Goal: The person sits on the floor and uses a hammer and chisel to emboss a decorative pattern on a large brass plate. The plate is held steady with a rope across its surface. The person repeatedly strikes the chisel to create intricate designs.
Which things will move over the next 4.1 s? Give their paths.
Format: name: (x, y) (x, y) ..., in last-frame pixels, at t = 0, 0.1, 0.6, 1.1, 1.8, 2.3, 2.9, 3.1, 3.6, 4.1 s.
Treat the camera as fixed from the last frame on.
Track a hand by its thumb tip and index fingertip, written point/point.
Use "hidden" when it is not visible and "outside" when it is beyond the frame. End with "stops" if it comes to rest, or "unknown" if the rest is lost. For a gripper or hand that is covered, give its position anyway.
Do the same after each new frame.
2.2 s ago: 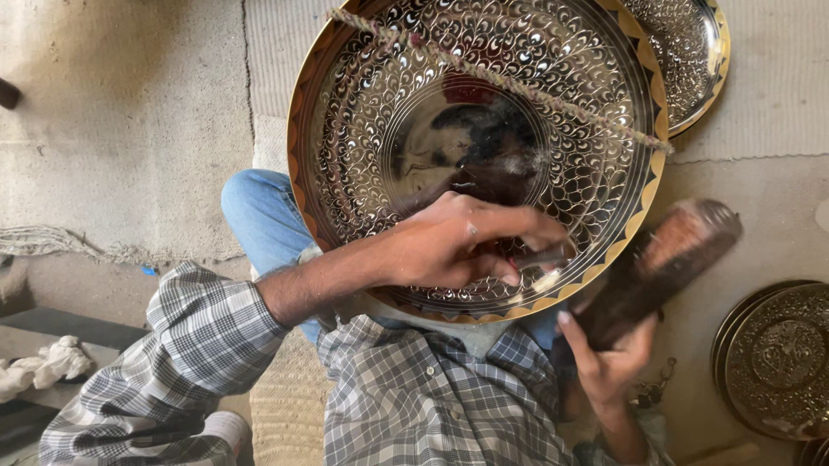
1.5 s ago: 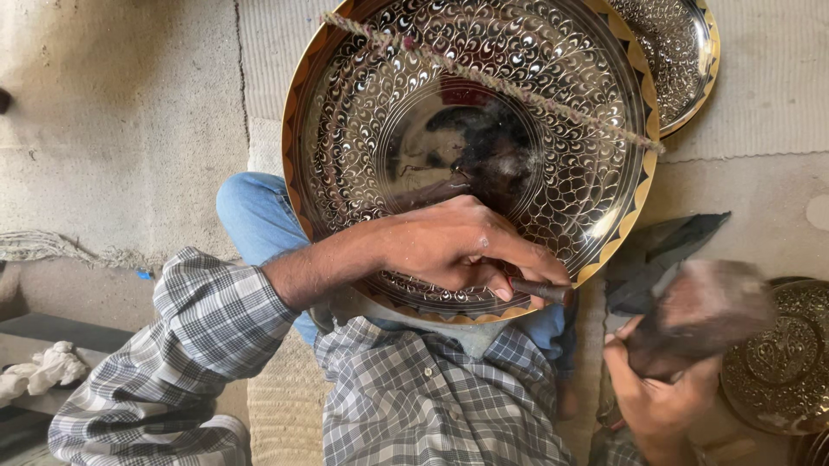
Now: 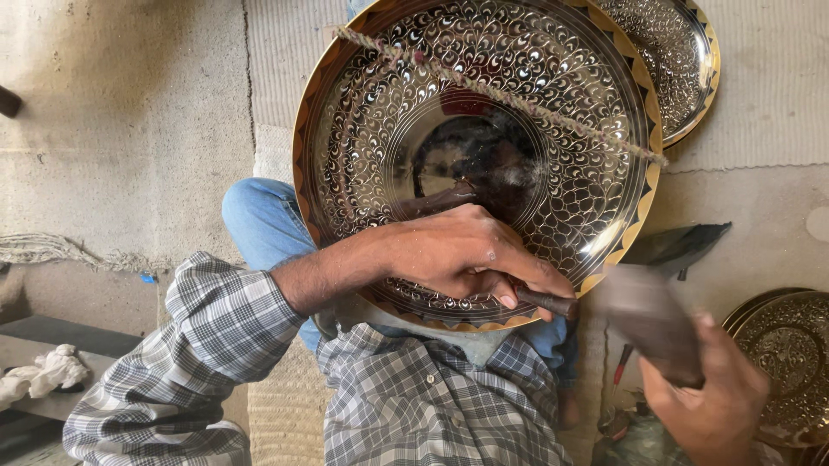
dark wooden mallet block: (652, 324) (615, 318) (626, 321) (735, 405) (640, 303) (705, 294) (649, 301) (649, 303) (653, 333) (720, 428)
small metal chisel: (543, 300) (534, 297) (543, 292) (550, 296) (550, 280) (554, 281) (554, 285) (555, 287) (565, 276) (558, 300)
left hand: (502, 292)/(556, 285) (501, 292)/(558, 285) (521, 290)/(572, 277) (517, 299)/(575, 284) (527, 288)/(579, 261) (523, 286)/(574, 265) (520, 287)/(578, 264) (523, 289)/(575, 267) (539, 293)/(600, 260) (532, 303)/(595, 295)
right hand: (652, 351)/(687, 315) (652, 352)/(707, 314) (635, 343)/(676, 324) (664, 351)/(705, 343) (644, 335)/(679, 294) (643, 330)/(690, 280) (639, 327)/(670, 300) (641, 329)/(687, 293) (553, 339)/(604, 316) (642, 369)/(714, 387)

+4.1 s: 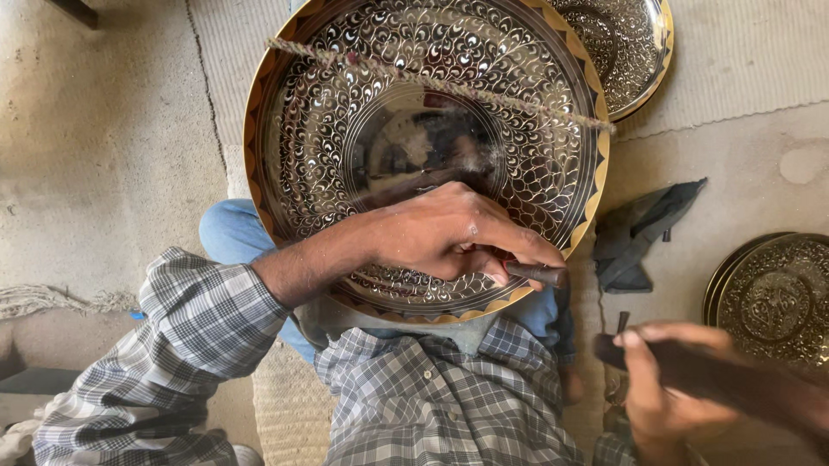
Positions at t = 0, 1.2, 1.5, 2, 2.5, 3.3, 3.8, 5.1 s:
dark wooden mallet block: (719, 378) (689, 297) (633, 294) (735, 331) (668, 293) (726, 354) (676, 304) (673, 270)
small metal chisel: (534, 272) (535, 280) (536, 278) (535, 264) (520, 237) (521, 297) (525, 279) (523, 275)
left hand: (510, 278)/(568, 260) (499, 275)/(563, 264) (497, 273)/(554, 264) (509, 277)/(562, 249) (503, 268)/(541, 215) (491, 300)/(546, 279) (501, 302)/(548, 263) (497, 291)/(544, 253)
right hand: (635, 330)/(707, 337) (631, 325)/(660, 294) (632, 324)/(663, 293) (652, 326)/(717, 307) (604, 323)/(679, 285) (644, 348)/(677, 334) (636, 333)/(701, 295) (634, 317)/(651, 260)

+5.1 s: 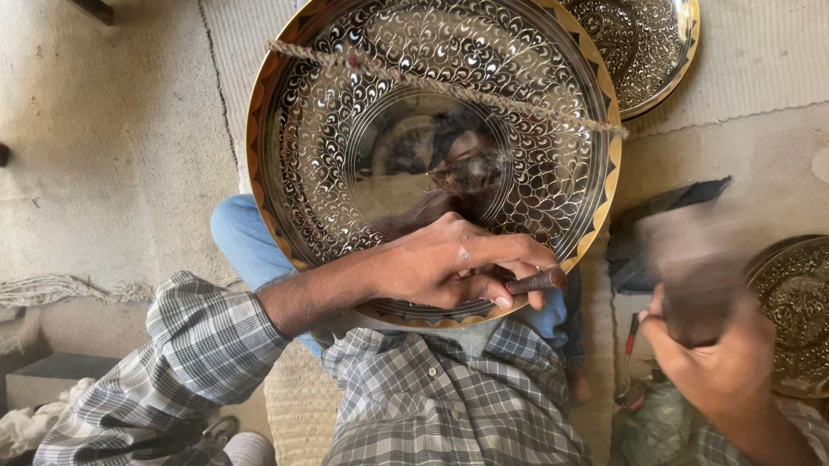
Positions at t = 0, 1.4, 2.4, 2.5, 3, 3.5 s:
dark wooden mallet block: (696, 274) (626, 245) (587, 272) (670, 248) (588, 264) (644, 246)
small metal chisel: (534, 282) (524, 257) (512, 272) (526, 266) (515, 271) (527, 266)
left hand: (507, 296)/(557, 261) (510, 286)/(544, 237) (505, 287)/(531, 250) (504, 290)/(532, 249) (506, 291)/(534, 248) (510, 291)/(540, 244)
right hand: (652, 321)/(671, 264) (555, 296)/(597, 260) (647, 315)/(639, 271) (641, 310)/(668, 268) (643, 301)/(648, 241) (645, 304)/(686, 222)

